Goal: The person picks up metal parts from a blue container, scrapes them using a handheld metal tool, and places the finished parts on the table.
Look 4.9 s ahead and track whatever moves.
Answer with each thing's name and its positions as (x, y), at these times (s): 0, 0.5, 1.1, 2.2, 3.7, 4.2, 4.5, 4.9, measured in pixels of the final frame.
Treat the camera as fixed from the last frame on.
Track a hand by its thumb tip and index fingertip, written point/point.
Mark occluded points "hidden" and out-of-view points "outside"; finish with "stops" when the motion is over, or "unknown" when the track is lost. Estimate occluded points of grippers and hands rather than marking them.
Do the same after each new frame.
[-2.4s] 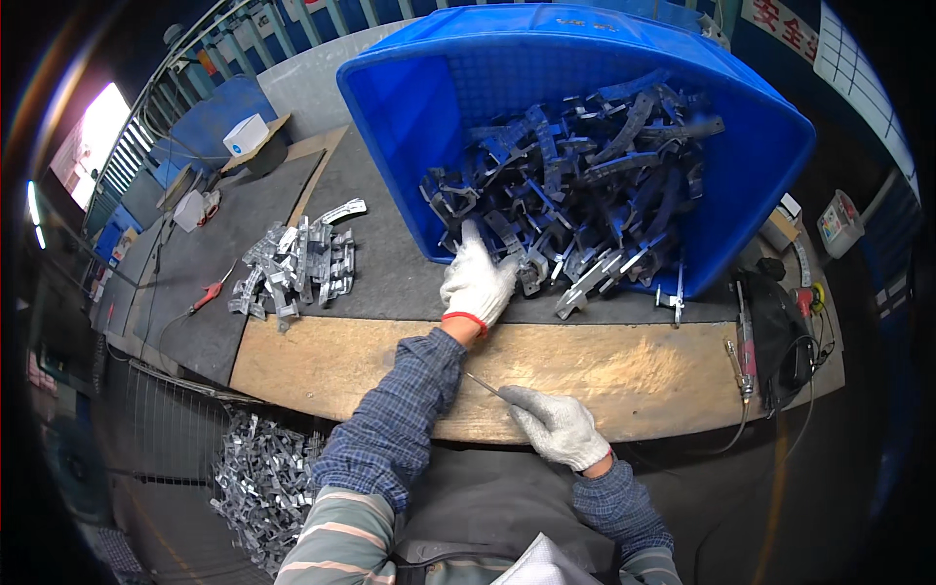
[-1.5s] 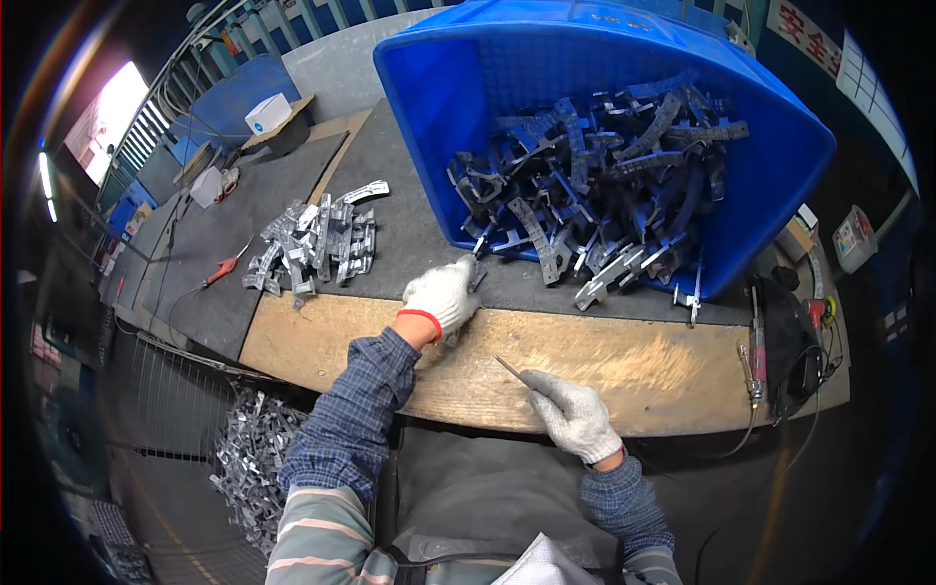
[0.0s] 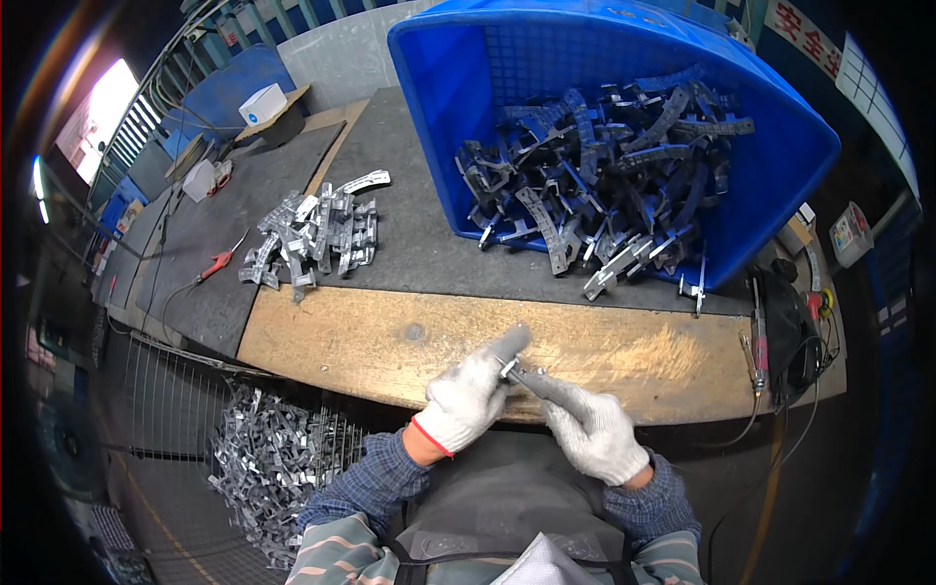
thin metal scraping tool: (518, 374) (525, 368) hidden hidden (569, 351) (561, 341) (560, 354) (551, 349)
curved metal bracket: (507, 370) (449, 320) (538, 389) hidden hidden hidden hidden hidden
curved metal bracket: (617, 266) (617, 266) (617, 266) (615, 254) (504, 324) (534, 351) (536, 366) (465, 318)
left hand: (496, 385)/(522, 338) (447, 317)/(445, 298) (528, 384)/(533, 341) (631, 288)/(650, 248) (513, 329)/(521, 291) (536, 353)/(536, 319) (521, 363)/(548, 330) (469, 303)/(449, 274)
right hand: (542, 406)/(531, 374) (554, 410)/(542, 376) (542, 392)/(535, 389) (556, 393)/(553, 373) (580, 387)/(578, 358) (580, 381)/(575, 349) (569, 380)/(551, 361) (570, 391)/(566, 355)

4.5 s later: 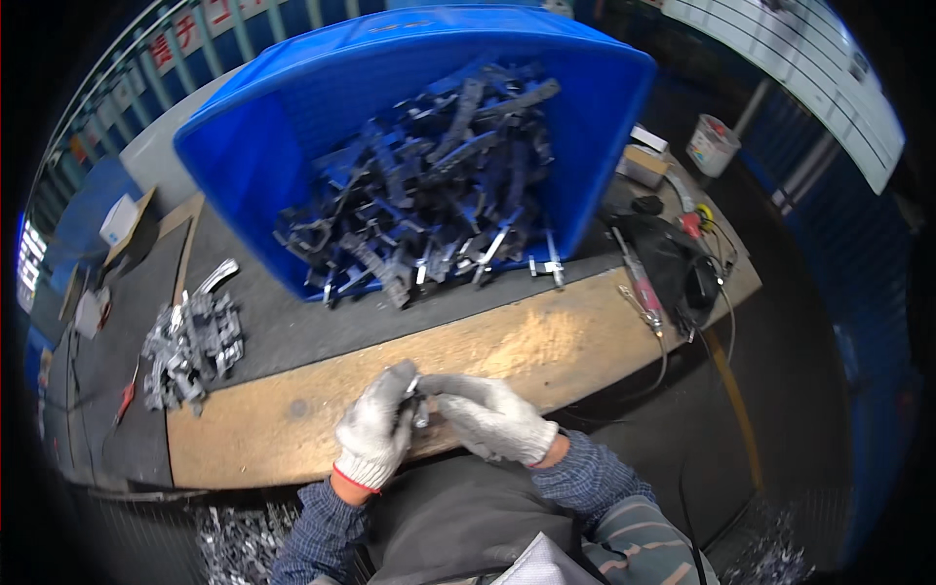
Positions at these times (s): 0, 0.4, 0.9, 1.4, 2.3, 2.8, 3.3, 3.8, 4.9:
thin metal scraping tool: (426, 385) (417, 382) (421, 388) (419, 385) (415, 380) (418, 382) (408, 381) (434, 364) (406, 402)
curved metal bracket: (415, 401) (336, 380) (350, 393) (413, 441) hidden hidden hidden hidden hidden
curved metal bracket: hidden hidden hidden hidden hidden hidden (368, 308) (381, 377) (337, 375)
curved metal bracket: (380, 269) (380, 269) (380, 269) (380, 269) (380, 269) (396, 273) (414, 278) (385, 291) (385, 291)
left hand: (397, 405)/(407, 366) (326, 368)/(304, 345) (349, 381)/(320, 353) (403, 422)/(413, 396) (301, 326)/(280, 295) (376, 287)/(375, 239) (367, 327)/(376, 278) (382, 380)/(378, 346) (332, 374)/(317, 352)
right hand: (442, 406)/(422, 393) (452, 414)/(434, 383) (456, 416)/(439, 392) (420, 408)/(406, 407) (447, 405)/(436, 386) (447, 404)/(436, 384) (442, 407)/(429, 382) (459, 394)/(448, 366) (447, 425)/(425, 406)

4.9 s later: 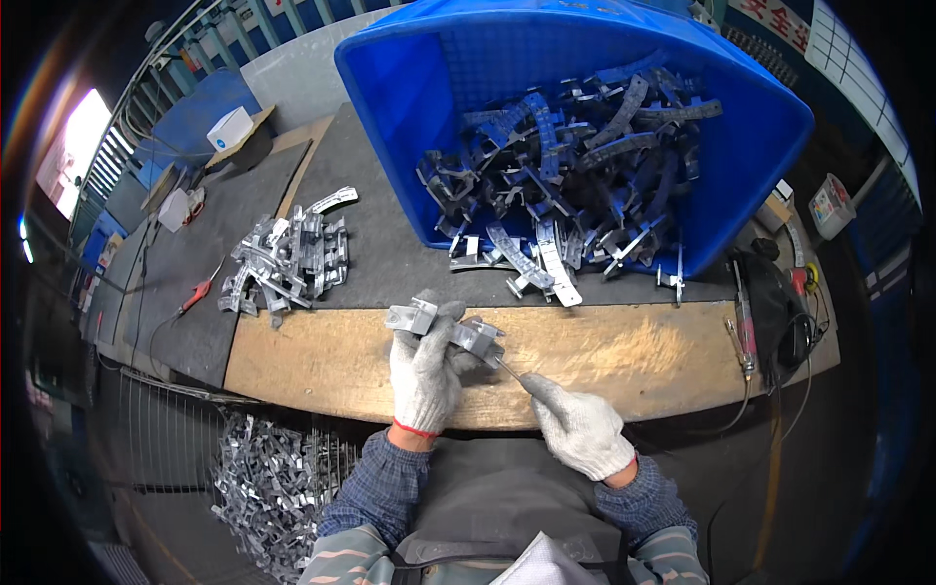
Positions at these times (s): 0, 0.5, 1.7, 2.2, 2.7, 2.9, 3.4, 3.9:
thin metal scraping tool: (510, 371) hidden (518, 363) (535, 360) (535, 368) (531, 373) (524, 370) (502, 372)
curved metal bracket: (445, 326) (534, 396) (361, 260) stops
curved metal bracket: (519, 257) (519, 257) (502, 253) (510, 355) (524, 376) (521, 381) (456, 341) (512, 419)
left hand: (444, 324)/(431, 298) (509, 382)/(519, 345) (483, 263)/(508, 232) (510, 355)/(509, 320) (499, 374)/(527, 339) (507, 384)/(520, 339) (458, 335)/(429, 299) (487, 416)/(512, 403)
right hand: (542, 404)/(528, 380) (526, 401)/(521, 400) (540, 394)/(533, 365) (565, 400)/(558, 370) (549, 400)/(534, 374) (550, 403)/(545, 371) (550, 408)/(541, 375) (531, 398)/(514, 382)

